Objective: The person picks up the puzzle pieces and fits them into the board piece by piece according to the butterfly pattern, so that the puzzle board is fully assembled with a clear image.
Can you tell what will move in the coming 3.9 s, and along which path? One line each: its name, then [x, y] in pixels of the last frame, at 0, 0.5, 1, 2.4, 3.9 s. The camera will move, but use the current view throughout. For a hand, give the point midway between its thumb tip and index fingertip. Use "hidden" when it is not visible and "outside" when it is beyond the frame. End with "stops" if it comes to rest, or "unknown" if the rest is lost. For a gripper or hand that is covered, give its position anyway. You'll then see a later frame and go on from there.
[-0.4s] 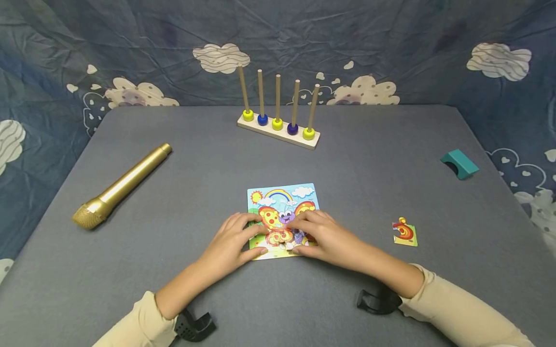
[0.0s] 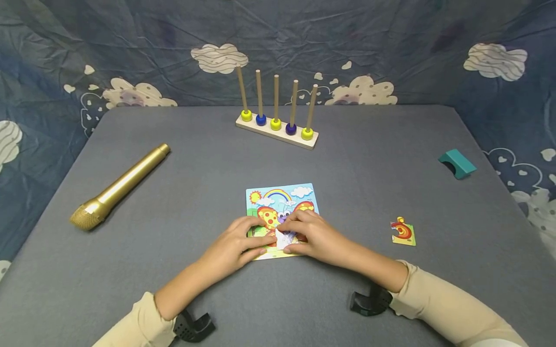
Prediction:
puzzle piece with red-orange wing: [403, 232] [403, 232] [403, 232] [403, 232] [374, 228]
right hand: [288, 239] [288, 242] [305, 231] [409, 224] [382, 228]

